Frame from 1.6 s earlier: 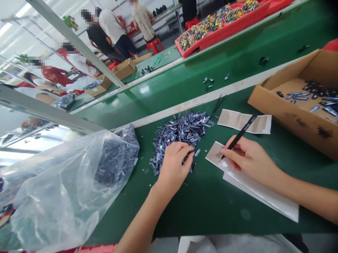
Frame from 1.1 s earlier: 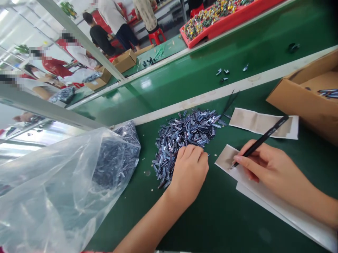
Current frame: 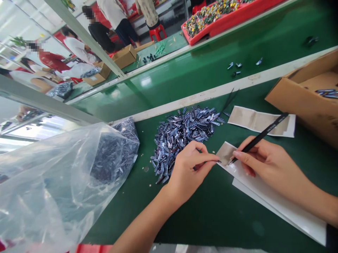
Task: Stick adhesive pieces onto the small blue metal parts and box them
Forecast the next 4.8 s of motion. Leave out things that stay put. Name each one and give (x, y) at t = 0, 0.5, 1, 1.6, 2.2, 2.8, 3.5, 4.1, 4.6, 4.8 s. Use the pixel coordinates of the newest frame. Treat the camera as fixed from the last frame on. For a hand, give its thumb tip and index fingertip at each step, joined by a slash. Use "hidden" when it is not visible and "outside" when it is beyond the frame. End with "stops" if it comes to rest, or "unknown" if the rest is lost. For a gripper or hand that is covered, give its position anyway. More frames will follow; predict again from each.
black tweezers: (259, 138) (264, 136) (264, 142) (272, 148) (299, 138) (255, 138) (256, 128) (246, 140) (250, 142) (259, 139)
small blue metal part: (200, 165) (226, 165) (230, 171) (230, 171) (234, 155) hidden hidden hidden hidden hidden
left hand: (213, 160)/(221, 161) (227, 170)/(230, 167) (237, 178)/(225, 171) (237, 179)/(226, 172) (237, 155)/(234, 143) (231, 144)/(239, 145) (191, 192)/(195, 191) (224, 172)/(224, 165) (223, 171)/(223, 165) (228, 171)/(228, 167)
right hand: (234, 151)/(241, 158) (239, 149)/(244, 154) (236, 159)/(243, 165) (236, 165)/(238, 170) (254, 146)/(256, 146) (232, 154)/(235, 153) (231, 145)/(235, 146) (226, 155)/(231, 159) (229, 154)/(237, 159) (235, 150)/(242, 155)

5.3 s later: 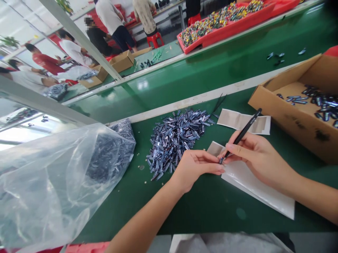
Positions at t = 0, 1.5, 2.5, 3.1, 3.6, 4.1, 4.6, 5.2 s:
black tweezers: (241, 136) (257, 162) (252, 129) (244, 125) (242, 124) (245, 124) (247, 125) (245, 134)
right hand: (225, 146)/(228, 148) (231, 164)/(229, 167) (230, 138)/(225, 137) (225, 136)/(230, 139) (223, 135)/(229, 139) (228, 132)/(231, 140) (228, 133)/(232, 140) (228, 146)/(232, 152)

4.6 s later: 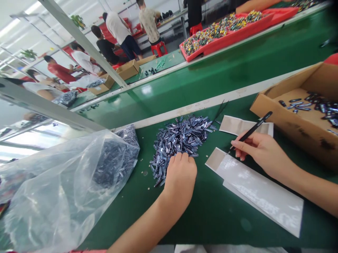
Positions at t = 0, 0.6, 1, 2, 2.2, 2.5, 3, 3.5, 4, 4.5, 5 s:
black tweezers: (250, 132) (248, 142) (251, 142) (267, 134) (256, 135) (249, 134) (243, 134) (246, 134) (250, 134) (252, 140) (259, 143)
small blue metal part: hidden (224, 169) (226, 169) (236, 138) hidden hidden hidden hidden hidden hidden hidden
small blue metal part: hidden hidden hidden hidden hidden hidden hidden (195, 156) (191, 160) (225, 164) (225, 164)
left hand: (187, 165)/(190, 169) (226, 178)/(225, 173) (232, 178)/(228, 173) (244, 143)/(243, 143) (287, 62)/(294, 113) (225, 154)/(227, 155) (219, 171)/(223, 170) (195, 157)/(197, 156) (197, 158)/(198, 162) (230, 170)/(226, 165) (231, 169)/(227, 165)
right hand: (231, 141)/(235, 147) (231, 154)/(235, 160) (231, 156)/(235, 162) (240, 144)/(241, 147) (232, 144)/(236, 148) (229, 143)/(233, 146) (225, 143)/(230, 147) (227, 141)/(232, 148) (229, 142)/(234, 147) (230, 151)/(233, 156) (232, 156)/(233, 161)

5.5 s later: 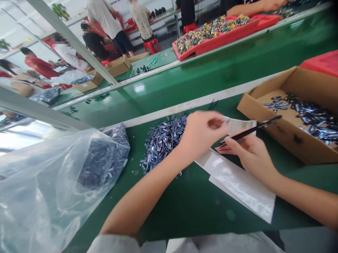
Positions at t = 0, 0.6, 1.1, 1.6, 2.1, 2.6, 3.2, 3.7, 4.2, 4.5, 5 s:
black tweezers: (247, 132) (231, 132) (229, 132) (231, 132) (221, 145) (234, 135) (238, 137) (246, 138) (247, 139) (265, 170) (232, 139)
small blue metal part: hidden hidden hidden hidden (209, 161) (211, 160) (214, 164) (214, 163) (214, 164) (214, 165) (294, 92)
left hand: (229, 127)/(229, 128) (205, 166)/(210, 164) (203, 165)/(208, 163) (184, 157)/(185, 159) (212, 163)/(214, 164) (217, 167)/(218, 168) (219, 170)/(220, 173) (221, 169)/(220, 169) (221, 170)/(220, 170) (219, 165)/(219, 172) (264, 103)/(262, 106)
right hand: (226, 139)/(228, 140) (214, 142)/(218, 146) (213, 140)/(218, 146) (215, 141)/(218, 146) (213, 154)/(217, 159) (218, 149)/(222, 152) (217, 152)/(221, 157) (220, 155)/(224, 159) (220, 155)/(222, 159) (226, 168)/(223, 170) (220, 142)/(221, 142)

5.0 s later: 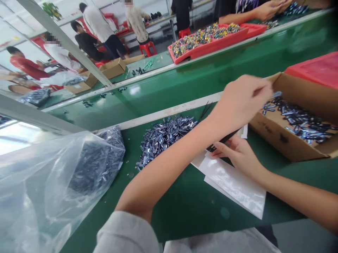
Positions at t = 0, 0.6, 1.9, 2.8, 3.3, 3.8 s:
left hand: (252, 105)/(250, 108) (200, 171)/(207, 168) (175, 172)/(178, 175) unknown
right hand: (213, 142)/(215, 142) (207, 143)/(211, 147) (209, 143)/(212, 148) (207, 146)/(204, 146) unknown

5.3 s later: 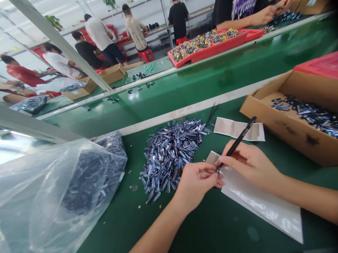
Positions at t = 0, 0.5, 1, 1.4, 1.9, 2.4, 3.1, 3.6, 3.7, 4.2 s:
black tweezers: (236, 144) (279, 186) (241, 139) (239, 137) (239, 148) (239, 143) (237, 144) (233, 147) (234, 146) (240, 167)
small blue metal part: (218, 171) (218, 174) outside hidden hidden hidden hidden hidden hidden hidden
small blue metal part: hidden hidden hidden hidden hidden (202, 166) (215, 171) stops
left hand: (223, 177)/(222, 173) (226, 173)/(223, 174) (333, 65)/(317, 88) (194, 159)/(200, 162) (187, 173)/(184, 177) (201, 174)/(202, 179) (216, 175)/(219, 171) (212, 174)/(220, 173) (213, 175)/(220, 174) (217, 173)/(219, 174)
right hand: (220, 157)/(224, 162) (234, 177)/(229, 178) (229, 142)/(229, 142) (224, 146)/(227, 144) (219, 163)/(222, 159) (221, 155)/(226, 156) (220, 155)/(226, 158) (215, 159)/(220, 161) (216, 159)/(220, 162) (226, 170)/(225, 171)

